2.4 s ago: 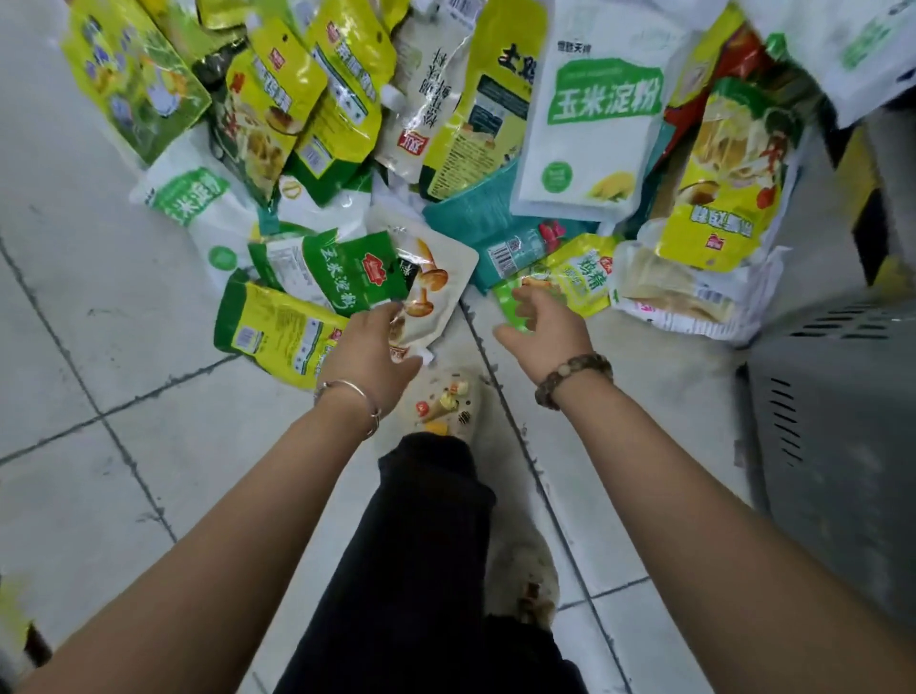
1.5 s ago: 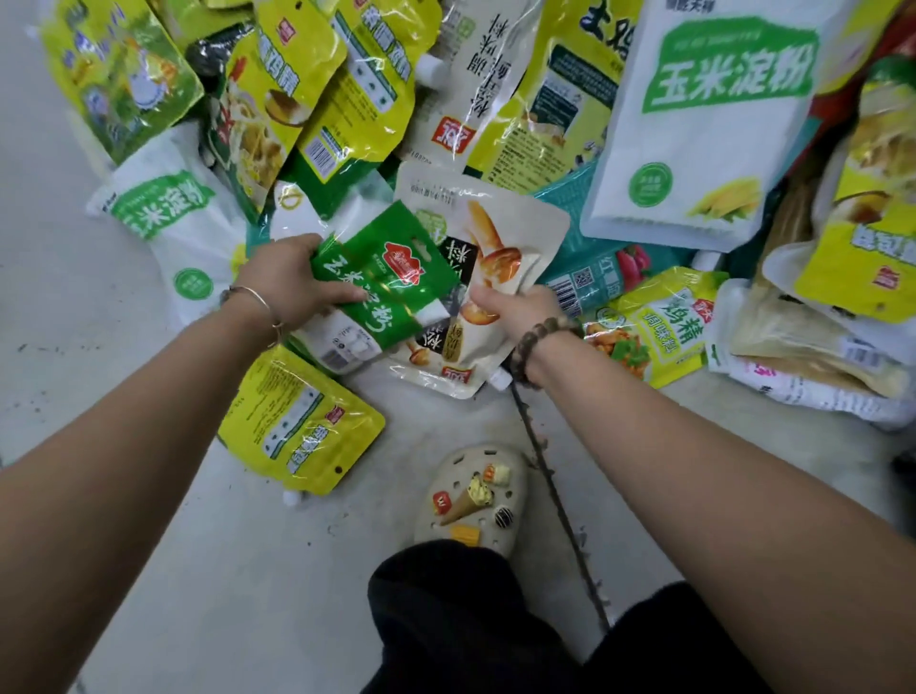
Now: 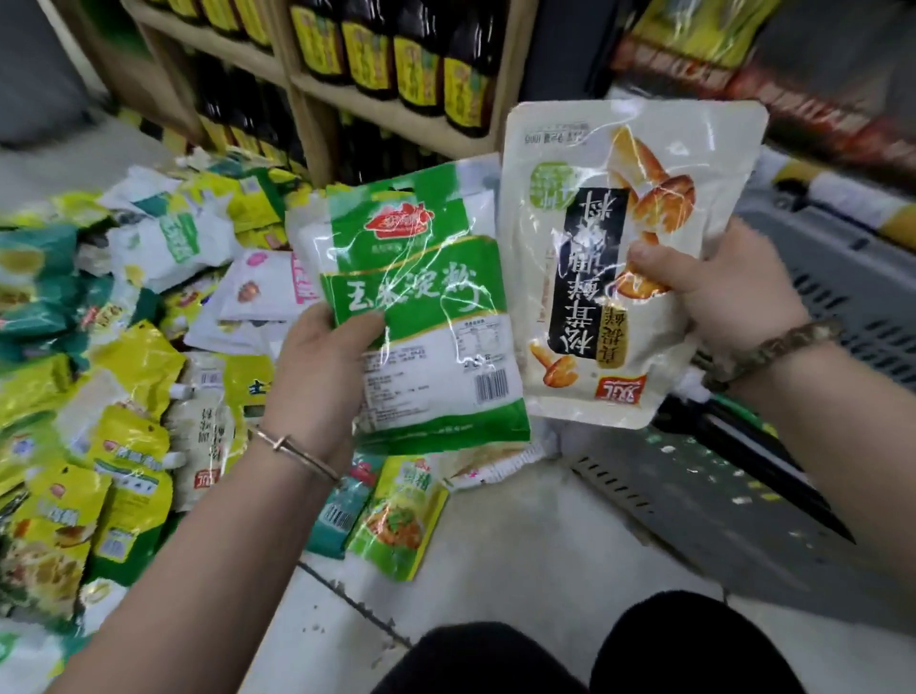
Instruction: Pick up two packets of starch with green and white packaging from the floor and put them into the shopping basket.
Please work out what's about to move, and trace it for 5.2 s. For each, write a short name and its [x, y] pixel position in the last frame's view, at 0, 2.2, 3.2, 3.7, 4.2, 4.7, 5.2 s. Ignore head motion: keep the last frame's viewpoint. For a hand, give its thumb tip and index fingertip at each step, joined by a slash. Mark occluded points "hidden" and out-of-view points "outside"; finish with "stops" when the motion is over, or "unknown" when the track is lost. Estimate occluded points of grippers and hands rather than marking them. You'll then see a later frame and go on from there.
green corn starch packet: [418, 308] [664, 420] [659, 431] [660, 437] [667, 420] [667, 420] hidden
cream mushroom seasoning pouch: [618, 260] [773, 462] [745, 471] [742, 472] [755, 472] [755, 472] hidden
left hand: [382, 309]/[387, 307] [648, 396]/[623, 377] [645, 464]/[663, 398] [649, 468]/[658, 401] [708, 404]/[702, 356] [701, 287]/[695, 213] [365, 372]/[347, 317]
right hand: [628, 237]/[632, 228] [762, 462]/[768, 469] [684, 504]/[707, 431] [687, 508]/[701, 437] [723, 437]/[727, 404] [718, 316]/[729, 264] [404, 381]/[406, 333]

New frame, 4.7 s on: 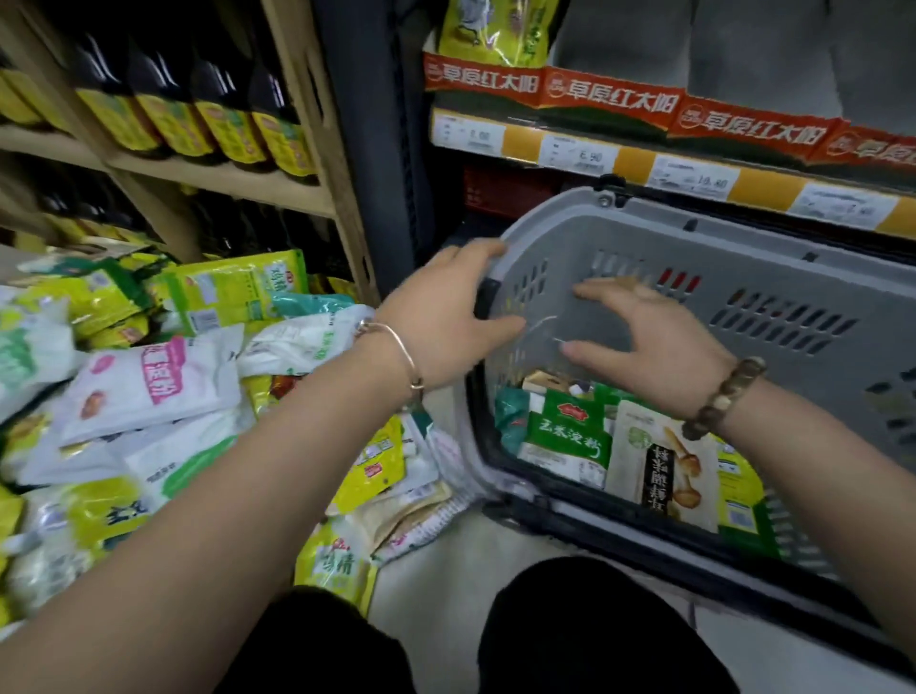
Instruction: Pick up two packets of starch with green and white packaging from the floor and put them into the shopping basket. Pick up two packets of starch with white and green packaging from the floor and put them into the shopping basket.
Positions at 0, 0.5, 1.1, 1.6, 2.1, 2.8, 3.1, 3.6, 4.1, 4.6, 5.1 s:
white corn starch packet with green label: [193, 458] [193, 458] [213, 495] [224, 497] [197, 579] [144, 620] [138, 620] [136, 620] [139, 588] [153, 512] [243, 397]
teal starch packet: hidden [199, 637] [199, 637] [199, 637] [199, 637] [199, 637] [207, 566] [230, 553] [200, 544] [240, 443] [392, 309]
large yellow chicken essence pouch: [107, 515] [107, 515] [107, 515] [107, 515] [107, 515] [143, 507] [147, 501] [155, 497] [208, 553] [257, 605] [257, 605]
left hand: [522, 318]/[504, 236] [182, 495]/[155, 432] [189, 596]/[161, 555] [183, 596]/[168, 569] [181, 588]/[182, 584] [152, 618]/[144, 610] [146, 622]/[138, 613] [144, 620]/[138, 609] [136, 585]/[136, 575] [138, 497]/[146, 497] [201, 368]/[221, 372]
right hand: [554, 344]/[561, 279] [232, 493]/[239, 429] [245, 487]/[276, 446] [256, 475]/[278, 483] [251, 564]/[241, 552] [285, 549]/[307, 557] [253, 580]/[277, 594] [262, 571]/[292, 579] [251, 514]/[265, 518] [314, 387]/[313, 404] [422, 228]/[459, 253]

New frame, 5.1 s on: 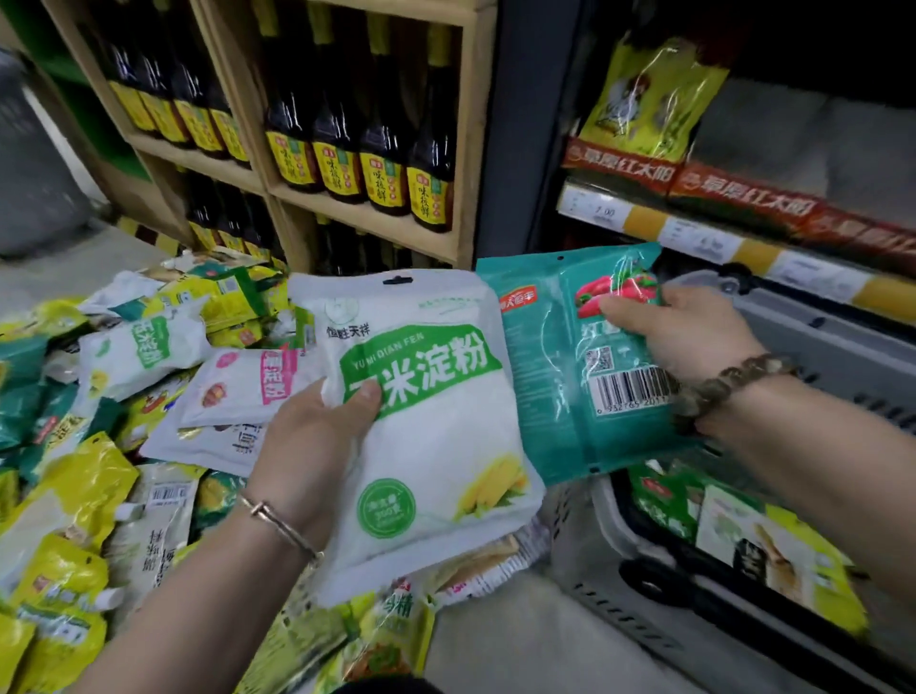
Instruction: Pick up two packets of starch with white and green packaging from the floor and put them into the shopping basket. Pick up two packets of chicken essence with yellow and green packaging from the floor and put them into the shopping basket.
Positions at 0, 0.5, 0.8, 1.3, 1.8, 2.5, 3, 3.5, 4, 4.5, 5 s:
white corn starch packet with green label: [422, 415] [747, 361] [754, 442] [726, 526] [693, 525] [694, 525] [699, 527] [703, 523] [703, 523] hidden hidden
teal starch packet: [584, 361] outside outside [874, 546] [848, 569] [837, 562] [835, 566] [859, 560] [859, 560] [859, 560] hidden
left hand: [382, 382]/[399, 389] [706, 324]/[733, 343] [750, 398]/[752, 405] [721, 480]/[698, 477] [693, 490]/[660, 481] [734, 558]/[721, 483] [733, 560]/[719, 482] [742, 500]/[713, 464] [734, 377]/[708, 327] [457, 384]/[442, 327] [299, 530]/[283, 483]
right hand: [591, 292]/[609, 317] [900, 332]/[899, 338] outside [853, 510]/[862, 523] [863, 554]/[875, 570] [772, 542]/[788, 513] [766, 546]/[785, 517] [773, 520]/[775, 485] [742, 401]/[746, 366] [480, 384]/[480, 333] [374, 506]/[378, 477]

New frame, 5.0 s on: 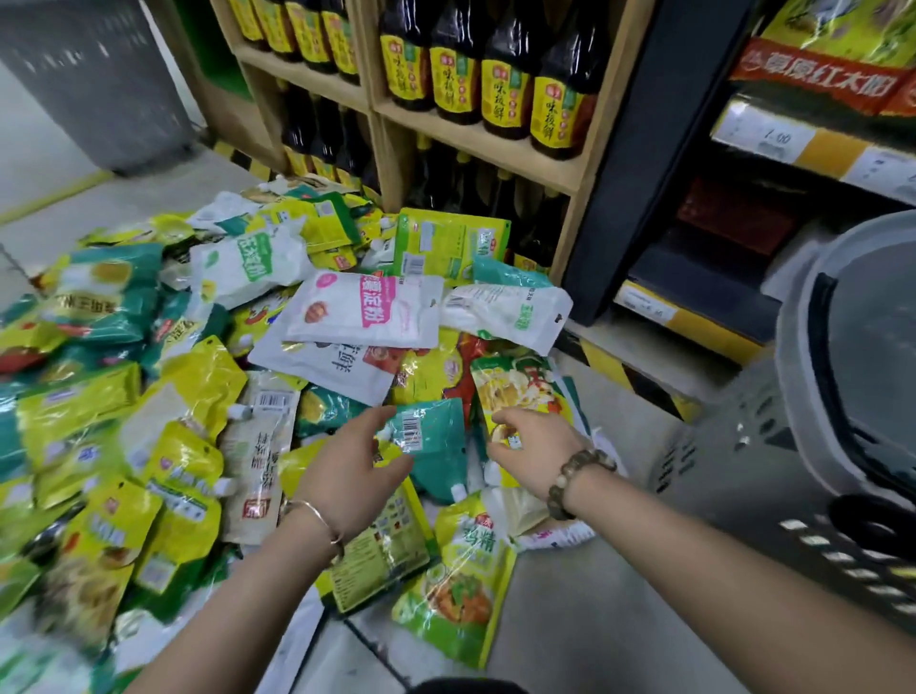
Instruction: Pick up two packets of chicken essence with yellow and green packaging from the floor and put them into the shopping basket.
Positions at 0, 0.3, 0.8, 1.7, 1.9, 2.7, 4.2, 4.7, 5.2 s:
large yellow chicken essence pouch: [365, 529] [365, 529] [357, 514] [374, 539] [361, 551] [354, 551] [434, 337] [684, 297] outside
small green and yellow chicken essence pouch: [461, 577] [461, 577] [461, 577] [461, 577] [463, 576] [457, 568] [673, 296] outside outside
left hand: [414, 448]/[396, 401] [369, 501]/[353, 462] [339, 520]/[324, 490] [356, 549]/[356, 532] [346, 559]/[346, 541] [350, 557]/[344, 542] [405, 346]/[398, 328] [642, 288]/[636, 279] outside
right hand: [486, 436]/[486, 410] [442, 477]/[446, 451] [373, 508]/[415, 486] [409, 531]/[421, 530] [479, 546]/[496, 556] [467, 563]/[488, 575] [693, 271]/[739, 273] outside outside

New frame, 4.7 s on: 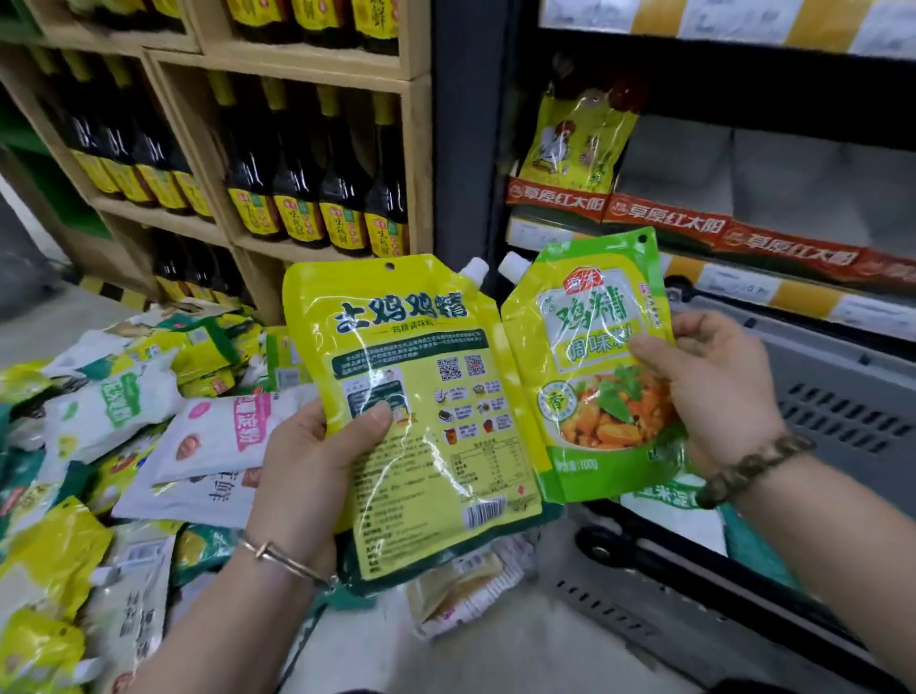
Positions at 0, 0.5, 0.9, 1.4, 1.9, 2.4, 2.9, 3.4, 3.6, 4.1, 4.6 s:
large yellow chicken essence pouch: [422, 415] [644, 378] [725, 407] [725, 523] [696, 553] [710, 546] [699, 554] [697, 553] [697, 550] [702, 535] [702, 535]
small green and yellow chicken essence pouch: [598, 369] [840, 378] [906, 449] [855, 569] [837, 605] [833, 602] [816, 606] [806, 606] [807, 604] [795, 600] [795, 600]
left hand: [395, 412]/[390, 406] [631, 359]/[605, 352] [699, 394]/[699, 387] [717, 503]/[700, 491] [691, 552]/[661, 534] [719, 547]/[692, 516] [672, 604]/[727, 526] [672, 609]/[726, 530] [676, 578]/[730, 527] [730, 452]/[730, 402] [473, 380]/[468, 328]
right hand: [622, 334]/[653, 330] [832, 357]/[874, 354] [888, 436]/outside [850, 555]/[852, 560] [843, 586]/[852, 581] [817, 580]/[809, 542] [767, 647]/[761, 542] [764, 639]/[764, 541] [767, 629]/[757, 533] [740, 487]/[754, 436] [534, 376]/[547, 320]

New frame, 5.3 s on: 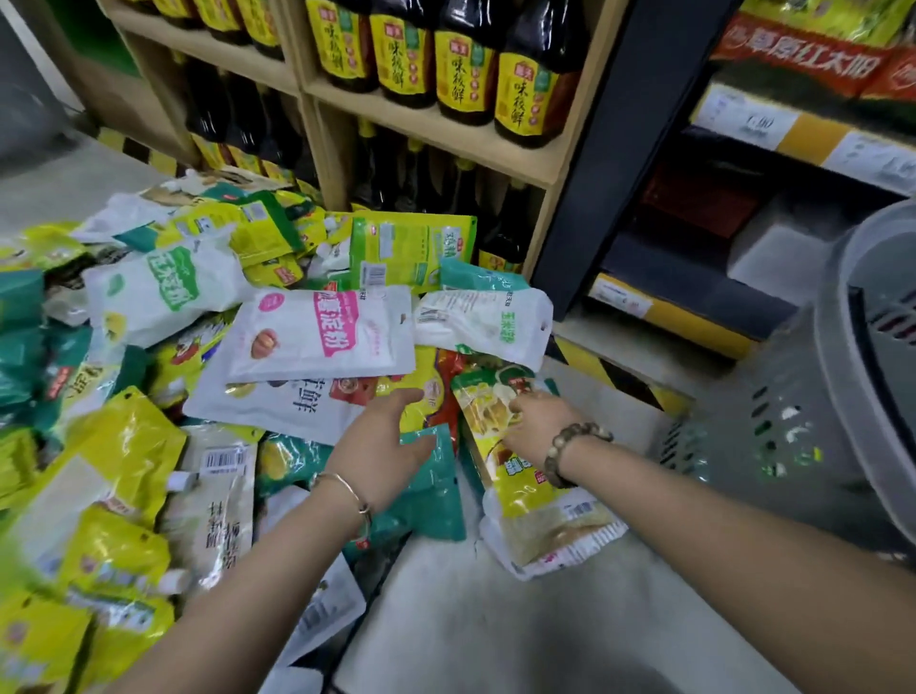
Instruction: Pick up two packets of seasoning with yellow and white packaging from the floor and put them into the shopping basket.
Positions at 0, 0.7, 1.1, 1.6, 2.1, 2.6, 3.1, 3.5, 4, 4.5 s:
yellow seasoning pouch with cartoon chicken: [508, 441] [514, 439] [533, 468] [476, 511] [458, 511] [458, 507] [444, 495] [440, 466] [465, 413] [630, 320]
white corn starch packet with green label: hidden hidden hidden [527, 415] [528, 443] [520, 460] [536, 453] [575, 434] [643, 395] outside
left hand: [433, 430]/[423, 384] [456, 471]/[450, 441] [473, 459]/[464, 456] [473, 482]/[456, 487] [457, 481]/[449, 485] [457, 477]/[449, 480] [438, 461]/[433, 464] [418, 417]/[421, 425] [430, 340]/[435, 349] [592, 205]/[587, 205]
right hand: [505, 429]/[509, 406] [518, 422]/[551, 422] [543, 450]/[540, 433] [510, 455]/[524, 442] [516, 418]/[545, 420] [503, 410]/[533, 413] [538, 411]/[539, 412] [575, 381]/[571, 380] [662, 317]/[656, 310] outside

